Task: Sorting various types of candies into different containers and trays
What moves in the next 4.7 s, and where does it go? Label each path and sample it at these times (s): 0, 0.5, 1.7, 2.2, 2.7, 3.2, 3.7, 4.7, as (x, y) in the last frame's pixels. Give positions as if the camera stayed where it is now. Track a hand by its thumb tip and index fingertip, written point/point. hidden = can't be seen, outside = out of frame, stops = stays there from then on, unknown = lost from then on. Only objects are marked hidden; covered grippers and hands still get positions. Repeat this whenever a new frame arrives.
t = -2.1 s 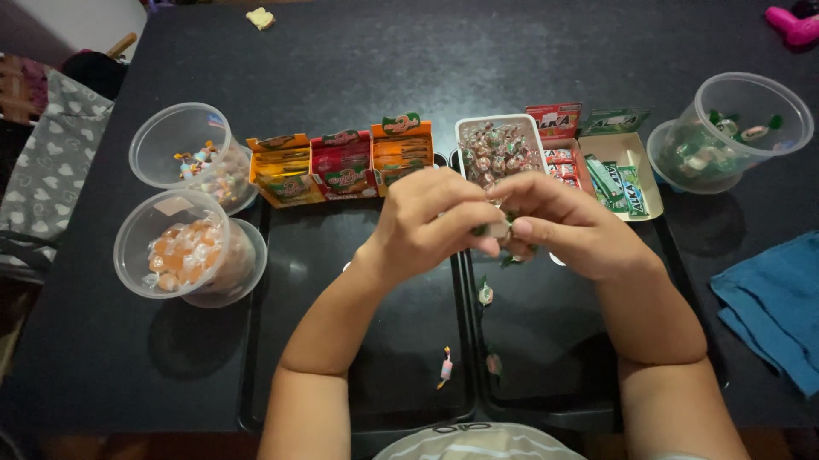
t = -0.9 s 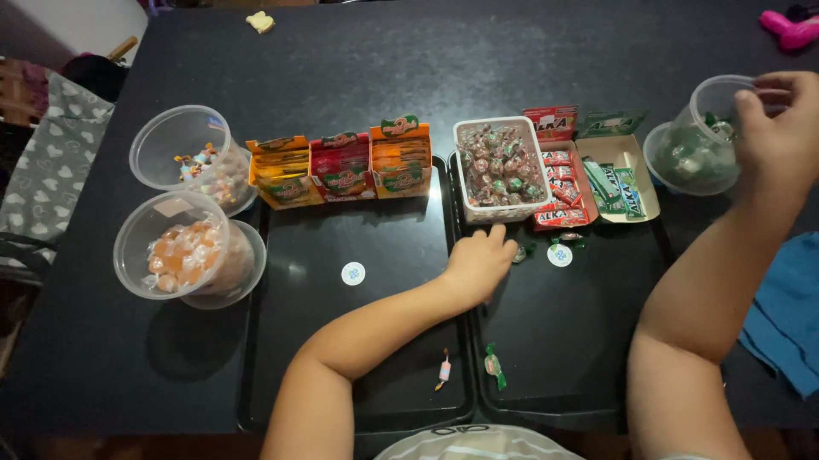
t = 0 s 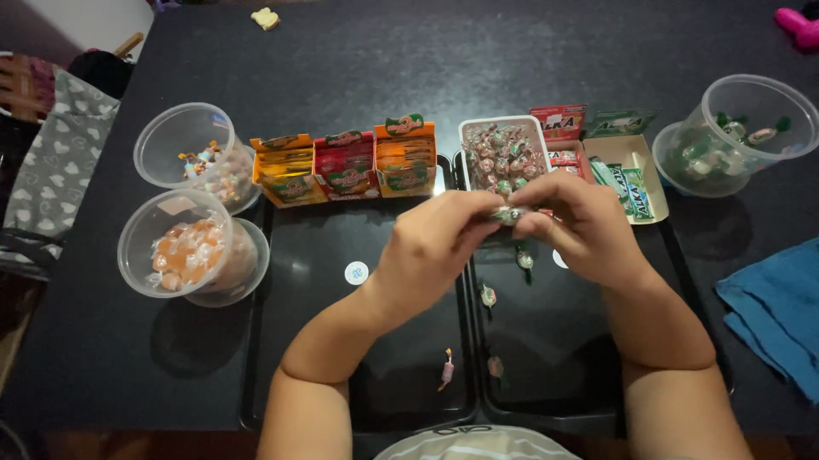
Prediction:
green-wrapped candy: (508, 215) (505, 216) (511, 211) (775, 64) hidden hidden hidden hidden
green-wrapped candy: (525, 259) (525, 259) (525, 259) (525, 259) (525, 267) (538, 244) (516, 207) (506, 223)
left hand: (500, 220)/(506, 204) (497, 216)/(499, 208) (515, 225)/(503, 216) (520, 240)/(528, 211) (497, 275)/(509, 255) (522, 252)/(536, 233) (502, 217)/(503, 182) (502, 204)/(503, 192)
right hand: (521, 219)/(513, 196) (514, 223)/(507, 211) (527, 209)/(524, 204) (765, 111)/(763, 77) (805, 64)/(781, 100) (634, 139)/(639, 130) (532, 205)/(524, 200) (533, 236)/(514, 234)

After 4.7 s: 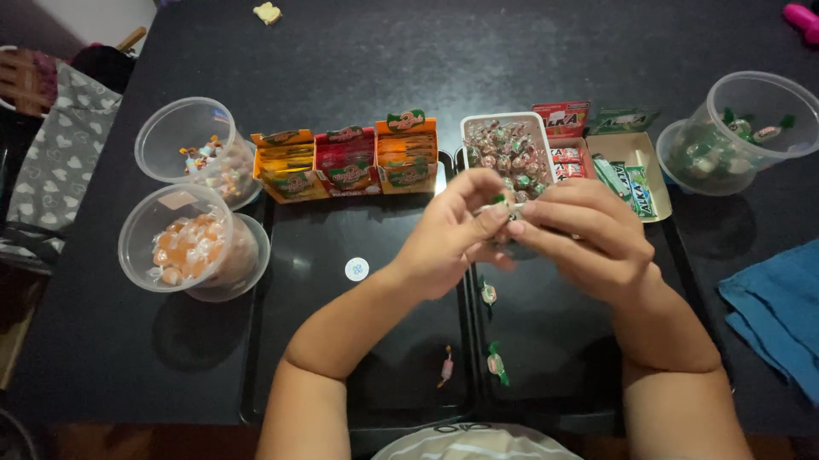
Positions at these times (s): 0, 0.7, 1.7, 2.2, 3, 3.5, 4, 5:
green-wrapped candy: (508, 222) (522, 209) (758, 129) hidden hidden hidden hidden hidden
green-wrapped candy: (577, 237) (577, 237) (577, 237) hidden hidden (563, 195) (544, 221) (534, 222)
left hand: (504, 203)/(505, 191) (518, 222)/(521, 212) (542, 298)/(576, 264) (567, 243)/(570, 233) (579, 249)/(578, 253) (570, 210)/(582, 195) (534, 213)/(551, 200) (531, 202)/(518, 203)
right hand: (534, 235)/(515, 233) (529, 202)/(530, 214) (801, 63)/(790, 79) (730, 79)/(765, 57) (712, 91)/(741, 71) (602, 208)/(610, 139) (549, 216)/(531, 199) (557, 221)/(537, 214)

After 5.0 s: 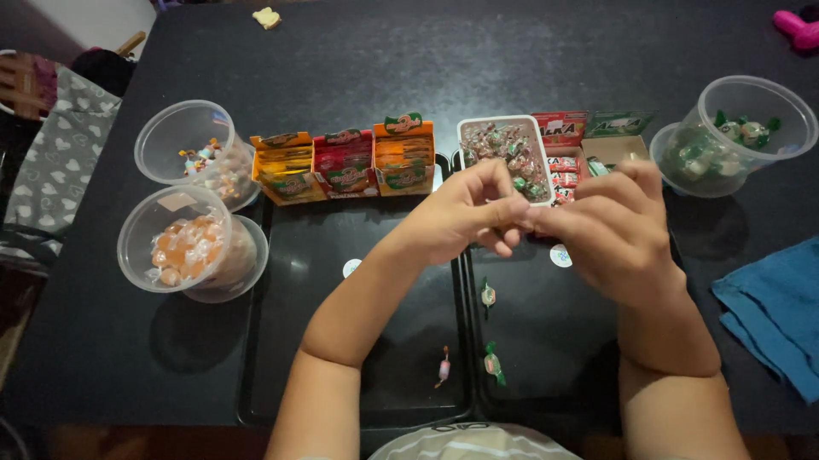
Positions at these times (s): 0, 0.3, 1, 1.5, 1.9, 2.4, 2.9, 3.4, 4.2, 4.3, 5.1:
green-wrapped candy: (488, 295) (488, 295) (488, 295) (503, 250) (516, 213) (506, 208) (498, 230) (527, 213) hidden hidden hidden
green-wrapped candy: (493, 364) (493, 364) (493, 364) (493, 364) (493, 364) (493, 364) (493, 364) (493, 364) (517, 308) (519, 305) (500, 199)
left hand: (525, 203)/(513, 205) (510, 213)/(512, 234) (565, 358)/(593, 313) (484, 323)/(482, 317) (524, 220)/(526, 200) (502, 214)/(507, 195) (503, 204)/(523, 217) (511, 240)/(523, 238) (497, 314)/(513, 308) (512, 295)/(524, 289) (472, 192)/(473, 182)
right hand: (550, 221)/(531, 214) (540, 215)/(560, 207) (769, 86)/(791, 65) (724, 106)/(752, 82) (573, 209)/(575, 168) (513, 215)/(512, 199) (515, 235)/(513, 224) (531, 206)/(530, 206) (703, 85)/(712, 62) (664, 106)/(675, 75) (535, 192)/(525, 208)

